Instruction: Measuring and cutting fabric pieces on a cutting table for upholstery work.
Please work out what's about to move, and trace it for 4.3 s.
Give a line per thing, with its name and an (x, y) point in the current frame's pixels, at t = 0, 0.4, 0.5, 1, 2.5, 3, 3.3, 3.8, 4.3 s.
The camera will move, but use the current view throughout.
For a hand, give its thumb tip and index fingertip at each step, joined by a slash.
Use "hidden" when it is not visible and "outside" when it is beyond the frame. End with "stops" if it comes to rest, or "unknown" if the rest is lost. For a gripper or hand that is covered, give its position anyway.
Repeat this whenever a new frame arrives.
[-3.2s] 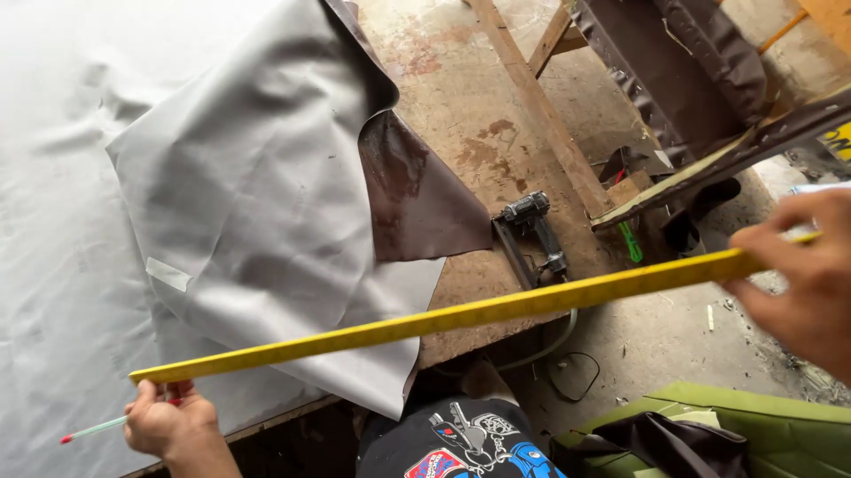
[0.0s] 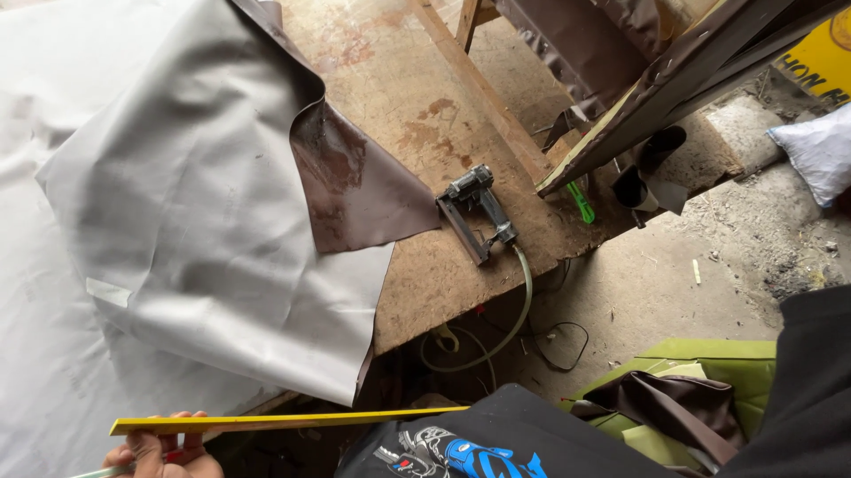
long yellow ruler: (346, 418) (302, 459) outside outside outside (56, 458) (93, 382) (83, 381) (96, 361)
white pen with red cap: (113, 470) outside outside outside outside outside outside outside outside
grey-backed brown vinyl fabric sheet: (160, 212) (160, 212) (160, 212) (160, 212) hidden (212, 216) (212, 216) (187, 229) (168, 228)
left hand: (134, 424)/(131, 449) outside outside outside outside outside outside outside outside

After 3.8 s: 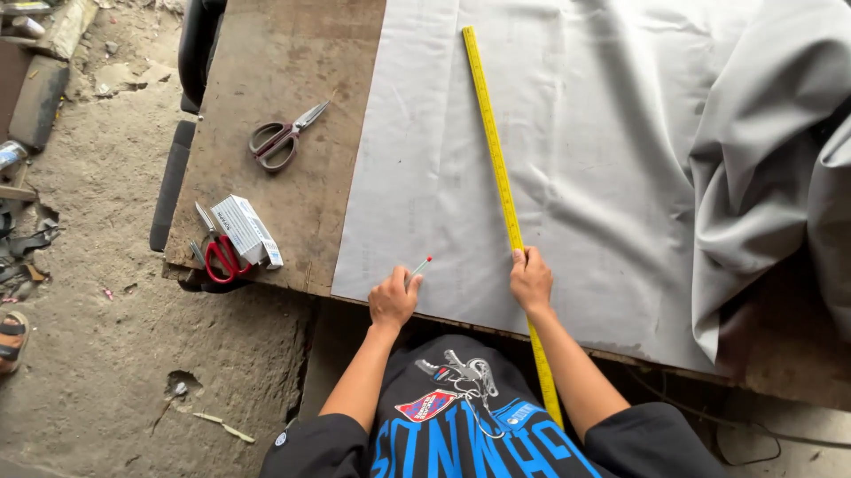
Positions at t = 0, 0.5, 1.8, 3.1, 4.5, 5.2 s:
long yellow ruler: (513, 232) (522, 221) (336, 98) (342, 71) outside outside
white pen with red cap: (418, 270) (424, 272) (346, 178) (338, 236) (837, 384) (673, 292)
grey-backed brown vinyl fabric sheet: (638, 146) (647, 141) (646, 136) (658, 130) (658, 130) (679, 109)
left hand: (424, 276)/(407, 280) (426, 280)/(411, 283) (340, 196)/(334, 182) (326, 251)/(314, 241) outside/(849, 397) (681, 296)/(668, 291)
right hand: (522, 249)/(520, 255) (524, 246)/(522, 253) (644, 313)/(659, 351) (587, 429)/(580, 437) outside/(841, 461) outside

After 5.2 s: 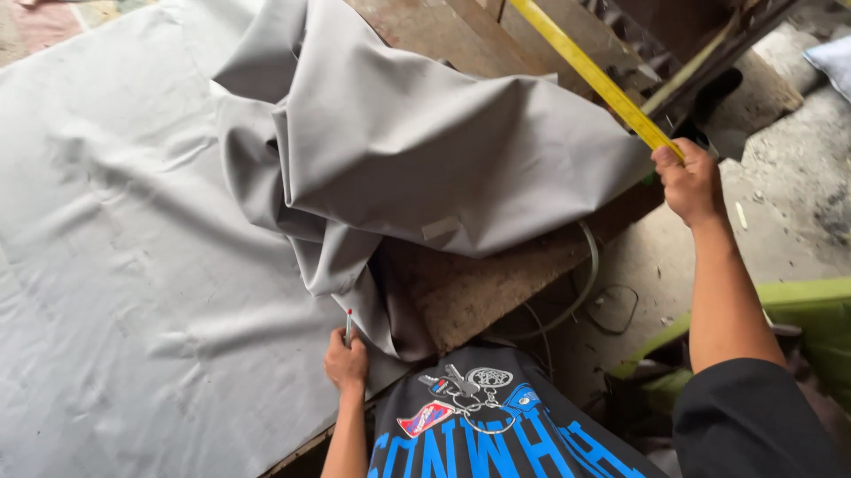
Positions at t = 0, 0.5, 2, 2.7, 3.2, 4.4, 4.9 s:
long yellow ruler: (585, 66) (621, 46) (351, 228) (212, 420) (98, 426) (131, 349) (228, 312)
white pen with red cap: (348, 329) (346, 328) (337, 323) (247, 476) outside (213, 475) (225, 446)
grey-backed brown vinyl fabric sheet: (226, 212) (228, 196) (257, 251) (257, 251) (257, 251) hidden (335, 192)
left hand: (353, 330)/(349, 330) (349, 327)/(346, 332) (347, 323)/(367, 305) outside/(263, 459) outside (212, 467)/(216, 459) (223, 439)/(228, 430)
right hand: (658, 146)/(653, 161) (686, 109)/(691, 122) (481, 374)/(474, 366) outside (445, 350)/(465, 336) unknown

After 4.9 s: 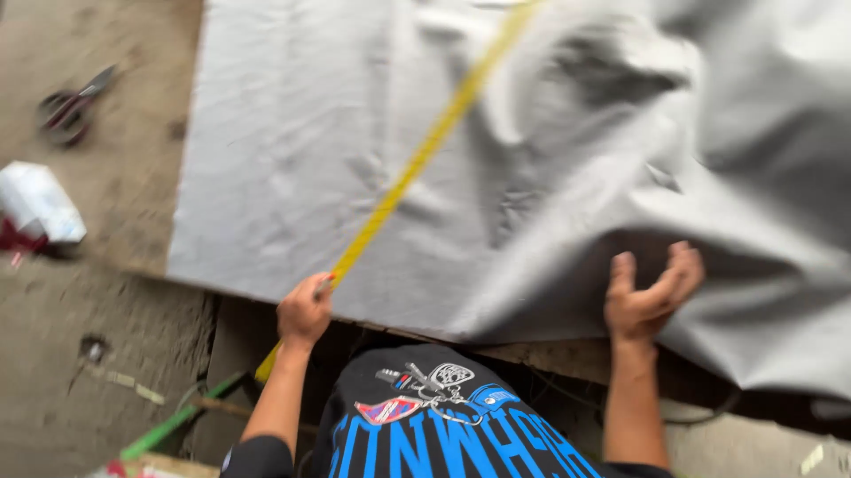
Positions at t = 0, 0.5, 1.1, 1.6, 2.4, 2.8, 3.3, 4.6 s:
long yellow ruler: (399, 186) (405, 276) (377, 281) (357, 278) (330, 261) (333, 258) (348, 259) (294, 244)
white pen with red cap: (323, 287) (288, 273) (196, 213) (121, 238) (58, 117) (9, 105) (155, 67) (163, 165)
grey-backed brown vinyl fabric sheet: (545, 146) (545, 146) (238, 149) (114, 130) (40, 122) (40, 122) (197, 74) (332, 105)
brown-handled scissors: (74, 106) (74, 106) (74, 106) (74, 106) (88, 100) (37, 88) (40, 102) (40, 102)
left hand: (327, 283)/(330, 275) (281, 264)/(278, 263) (196, 219)/(186, 226) (125, 247)/(110, 246) (59, 125)/(35, 118) (15, 119)/outside (148, 77)/(147, 78) (161, 178)/(165, 156)
right hand: (627, 256)/(682, 254) (405, 283)/(401, 262) (369, 295)/(390, 278) (341, 281)/(361, 269) (299, 264)/(308, 250) (311, 259)/(315, 244) (323, 259)/(329, 246) (274, 242)/(282, 232)

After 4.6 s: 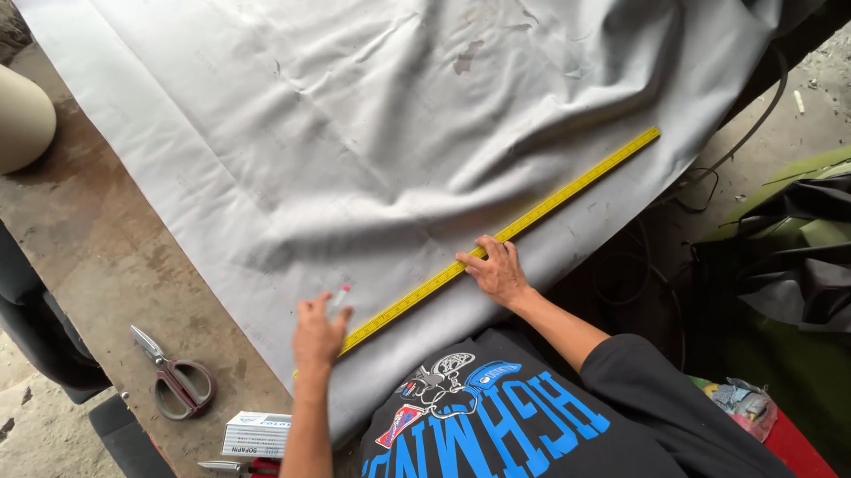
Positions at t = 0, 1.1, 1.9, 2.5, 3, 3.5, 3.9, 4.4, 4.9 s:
long yellow ruler: (479, 252) (519, 237) (520, 238) (544, 227) (546, 221) (536, 229) (530, 236) (528, 239) (541, 234)
white pen with red cap: (338, 301) (473, 282) (473, 272) (496, 259) (500, 255) (493, 261) (498, 266) (493, 270) (503, 262)
grey-backed brown vinyl fabric sheet: (412, 133) (460, 118) (487, 101) (481, 95) (481, 95) (459, 114) (459, 114) (459, 114) (518, 96)
left hand: (349, 309)/(329, 297) (497, 281)/(462, 278) (496, 271)/(464, 262) (516, 261)/(485, 263) (520, 256)/(485, 261) (513, 264)/(480, 264) (512, 267)/(478, 266) (504, 273)/(474, 272) (514, 264)/(496, 260)
right hand: (466, 267)/(459, 257) (716, 123)/(708, 147) (751, 102)/(785, 94) outside outside outside outside outside (720, 123)/(746, 144)

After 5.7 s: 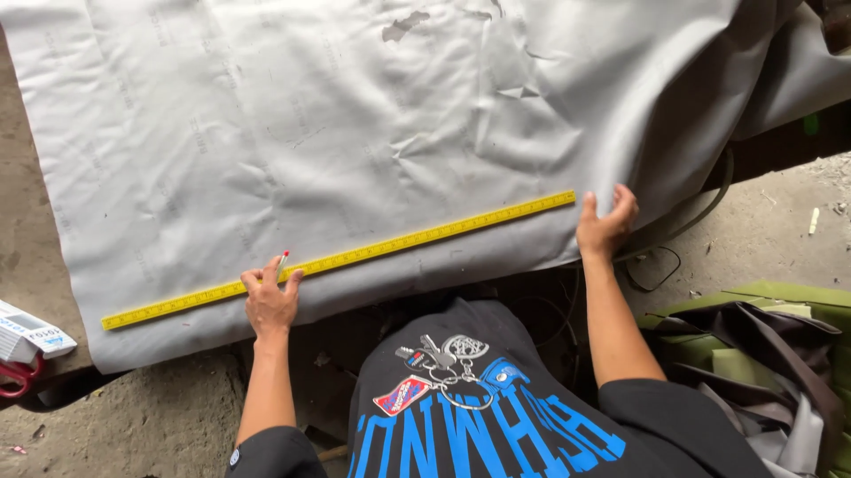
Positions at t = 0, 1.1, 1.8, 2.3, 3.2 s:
long yellow ruler: (343, 259) (356, 253) (349, 254) (344, 267) (323, 276)
white pen with red cap: (279, 264) (295, 147) (231, 289) (204, 307) (184, 316)
grey-backed brown vinyl fabric sheet: (399, 100) (404, 51) (433, 88) stops
left hand: (298, 270)/(280, 262) (294, 154)/(275, 139) (236, 297)/(220, 285) (208, 310)/(189, 300) (191, 317)/(161, 307)
right hand: (590, 196)/(617, 186) outside (470, 190)/(482, 151) (404, 262)/(416, 245) (389, 268)/(401, 252)

